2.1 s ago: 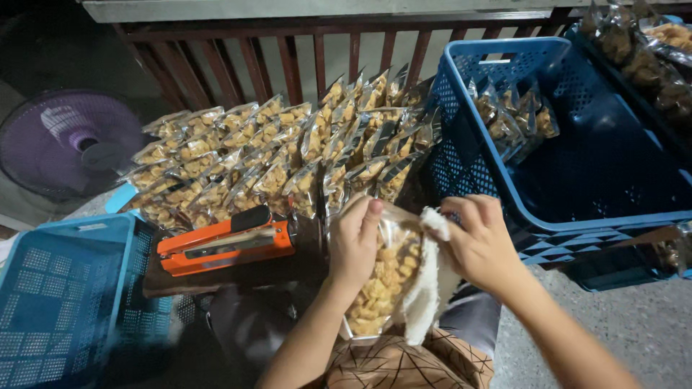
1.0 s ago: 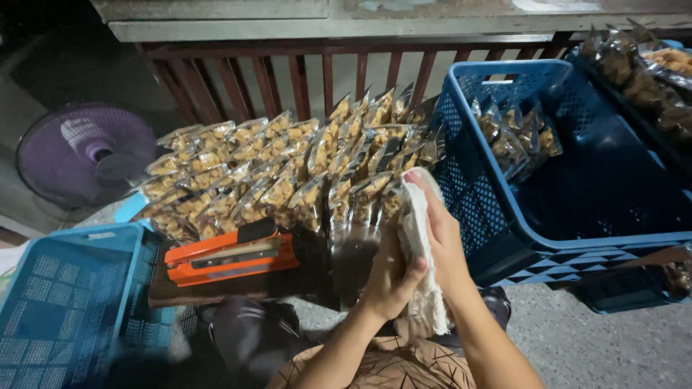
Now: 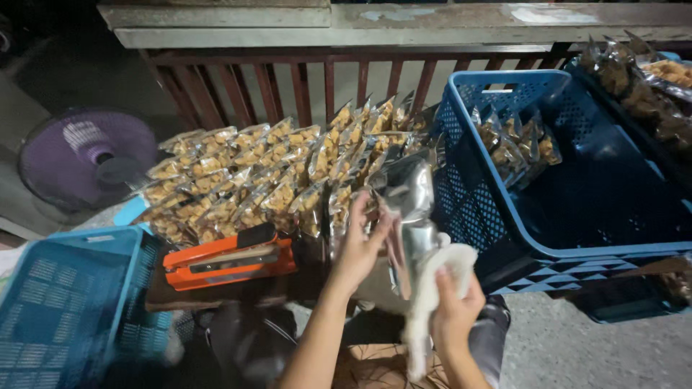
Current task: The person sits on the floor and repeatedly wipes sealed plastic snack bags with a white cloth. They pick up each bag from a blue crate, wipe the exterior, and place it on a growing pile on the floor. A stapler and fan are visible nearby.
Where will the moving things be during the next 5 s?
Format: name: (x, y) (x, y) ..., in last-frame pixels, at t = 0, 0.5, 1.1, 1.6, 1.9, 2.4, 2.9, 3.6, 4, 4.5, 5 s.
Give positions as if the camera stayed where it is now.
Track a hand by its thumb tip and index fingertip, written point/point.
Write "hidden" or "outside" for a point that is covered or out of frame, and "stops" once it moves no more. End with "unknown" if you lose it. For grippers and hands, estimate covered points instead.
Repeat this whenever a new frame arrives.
white cloth: (435, 292) (422, 274) (439, 295) (567, 183) (529, 195) (543, 189) (565, 268) (528, 240) (436, 214) (445, 245) (474, 281)
clear foil-backed snack bag: (407, 221) (410, 220) (425, 213) (430, 189) stops
clear foil-backed snack bag: hidden hidden hidden hidden (532, 171) (530, 156) (486, 225) (410, 327) (403, 331) (397, 340) (386, 337)
left hand: (381, 215)/(372, 199) (414, 251)/(417, 218) (431, 214)/(418, 191) (425, 209)/(417, 185) (430, 211)/(424, 180) (402, 207)/(400, 191) (465, 187)/(453, 155) (390, 252)/(407, 252) (388, 267)/(397, 268) (405, 281)/(401, 264) (390, 259)/(384, 267)
right hand: (440, 274)/(436, 263) (409, 249)/(424, 203) (493, 280)/(490, 267) (621, 134)/(631, 121) (549, 151)/(552, 154) (557, 138)/(562, 141) (554, 185)/(560, 179) (621, 253)/(621, 233) (464, 235)/(449, 223) (446, 255)/(435, 253) (489, 276)/(478, 264)

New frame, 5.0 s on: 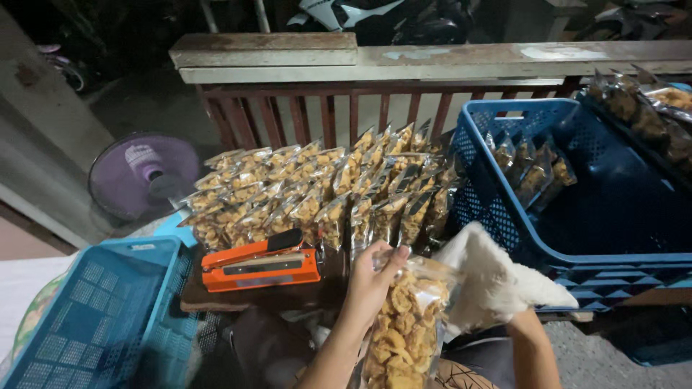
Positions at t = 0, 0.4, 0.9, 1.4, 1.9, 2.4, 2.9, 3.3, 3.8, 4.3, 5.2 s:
white cloth: (492, 283) (488, 303) (480, 282) (478, 280) (475, 276) (482, 261) (466, 283) (453, 285) (437, 253) (425, 301) (416, 299)
clear foil-backed snack bag: (409, 324) (406, 334) (419, 340) (423, 339) (417, 339) (396, 305) (391, 309) (416, 269) (415, 281) (379, 236) (384, 235)
left hand: (407, 251)/(403, 262) (418, 264)/(413, 257) (422, 265)/(428, 270) (423, 264)/(427, 279) (413, 247)/(424, 256) (427, 247)/(423, 244) (392, 231)/(394, 238) (389, 202)/(381, 199) (408, 250)/(407, 225) (355, 216)/(366, 201) (385, 230)/(372, 216)
right hand: (506, 277)/(495, 267) (472, 298)/(470, 282) (441, 267)/(446, 244) (454, 299)/(445, 274) (453, 302)/(442, 274) (442, 281)/(449, 272) (430, 286)/(432, 260) (440, 249)/(413, 252) (426, 247)/(405, 232) (406, 248)/(386, 239) (391, 271)/(391, 263)

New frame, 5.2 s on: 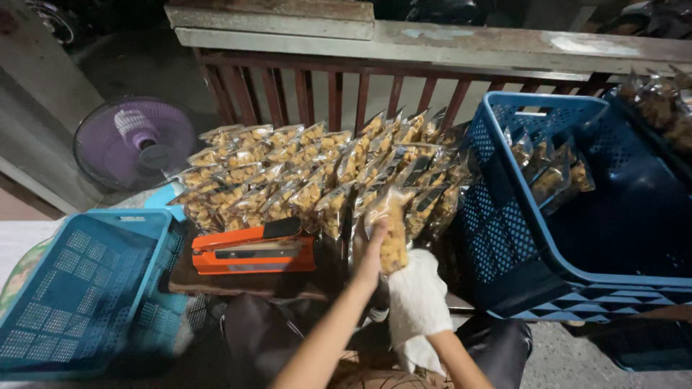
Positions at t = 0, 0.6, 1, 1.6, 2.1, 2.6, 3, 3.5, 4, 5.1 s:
white cloth: (417, 306) (412, 266) (603, 217) (551, 229) (548, 224) (561, 217) (630, 162) (593, 255) (553, 267) (485, 329)
clear foil-backed snack bag: (387, 232) (375, 227) (382, 211) (373, 225) stops
clear foil-backed snack bag: hidden hidden hidden (559, 182) (548, 179) (550, 177) (585, 129) (473, 216) (422, 302) (415, 341)
left hand: (391, 232)/(377, 214) (365, 234)/(360, 209) (385, 223)/(374, 188) (418, 199)/(415, 174) (439, 203)/(448, 195) (540, 189)/(547, 164) (570, 118)/(560, 76) (454, 151)/(468, 156) (405, 227)/(417, 226) (402, 254)/(416, 254)
right hand: (393, 274)/(393, 265) (405, 253)/(407, 249) (617, 196)/(613, 187) (563, 183)/(582, 179) (561, 170)/(571, 169) (574, 159)/(577, 157) (642, 109)/(649, 96) (547, 205)/(550, 179) (600, 276)/(594, 257) (493, 305)/(456, 268)

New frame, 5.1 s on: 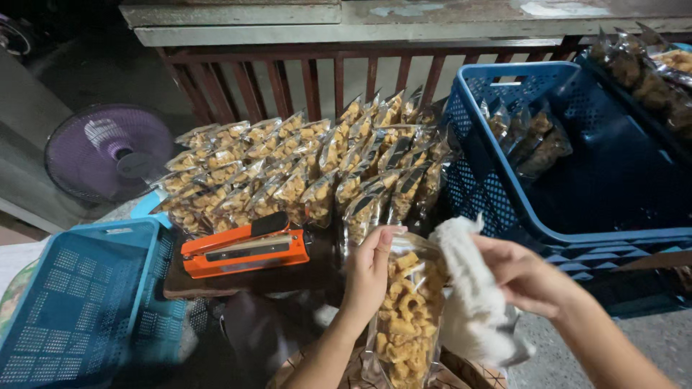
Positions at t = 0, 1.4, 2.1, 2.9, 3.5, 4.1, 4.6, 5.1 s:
white cloth: (474, 294) (430, 275) (425, 281) (431, 276) (452, 259) (422, 259) (418, 263) (402, 277)
clear foil-backed snack bag: (408, 313) (408, 340) (406, 349) (393, 321) (399, 277) (391, 246) (378, 222) (365, 204)
left hand: (388, 232)/(402, 231) (403, 257)/(404, 248) (402, 253)/(409, 250) (411, 238)/(412, 240) (381, 208)/(389, 208) (401, 216)/(390, 217) (394, 257)/(379, 213) (376, 230)/(367, 203)
right hand: (479, 271)/(442, 240) (432, 266)/(427, 246) (424, 283)/(414, 255) (445, 258)/(431, 241) (442, 239)/(437, 229) (406, 260)/(416, 218) (387, 260)/(406, 216) (385, 275)/(402, 231)

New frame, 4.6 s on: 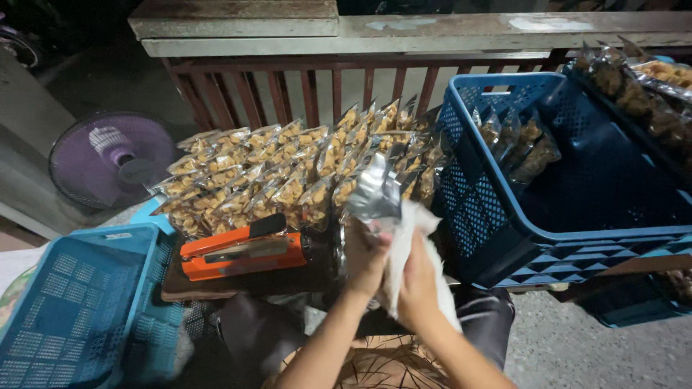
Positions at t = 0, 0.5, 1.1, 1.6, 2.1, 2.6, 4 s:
white cloth: (416, 259) (401, 273) (417, 255) (402, 280) (401, 278) (469, 203) (509, 192)
clear foil-backed snack bag: (378, 211) (367, 195) (394, 191) (405, 208) (390, 215) (403, 196) hidden
clear foil-backed snack bag: (535, 160) (535, 160) (535, 160) (535, 160) (535, 160) (535, 160) (548, 147)
left hand: (393, 242)/(380, 205) (377, 219)/(368, 196) (369, 189)/(369, 181) (399, 212)/(393, 201) (379, 230)/(372, 212) (415, 203)/(407, 206) (549, 125)/(554, 107)
right hand: (386, 245)/(405, 206) (385, 262)/(401, 221) (398, 270)/(392, 255) (414, 249)/(422, 222) (401, 233)/(392, 231) (530, 162)/(518, 149) (578, 130)/(577, 130)

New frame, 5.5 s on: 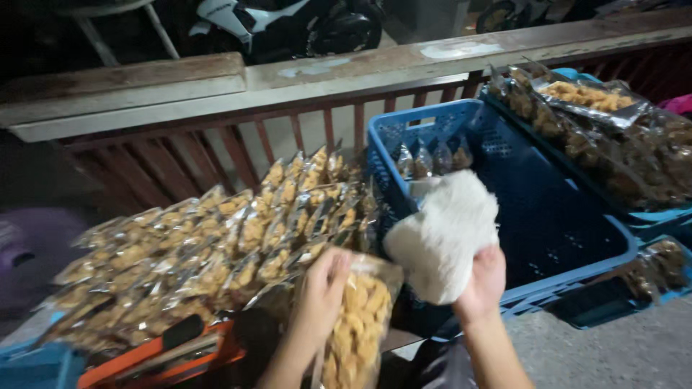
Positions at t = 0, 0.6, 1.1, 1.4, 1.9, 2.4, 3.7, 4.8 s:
white cloth: (446, 236) (420, 313) (422, 335) (410, 344) (396, 337) (387, 350) (386, 323) (335, 330)
clear foil-backed snack bag: (355, 324) outside outside outside outside outside (306, 375) (278, 318)
left hand: (347, 257)/(349, 259) (327, 328)/(321, 333) (325, 340)/(325, 328) (330, 345)/(330, 329) (333, 341)/(341, 342) (320, 340)/(335, 333) (285, 286)/(299, 287) (268, 340)/(292, 277)
right hand: (480, 243)/(461, 208) (425, 314)/(419, 298) (413, 317)/(406, 307) (394, 313)/(388, 302) (382, 324)/(377, 306) (371, 355)/(355, 334) (370, 317)/(376, 292) (308, 333)/(329, 293)

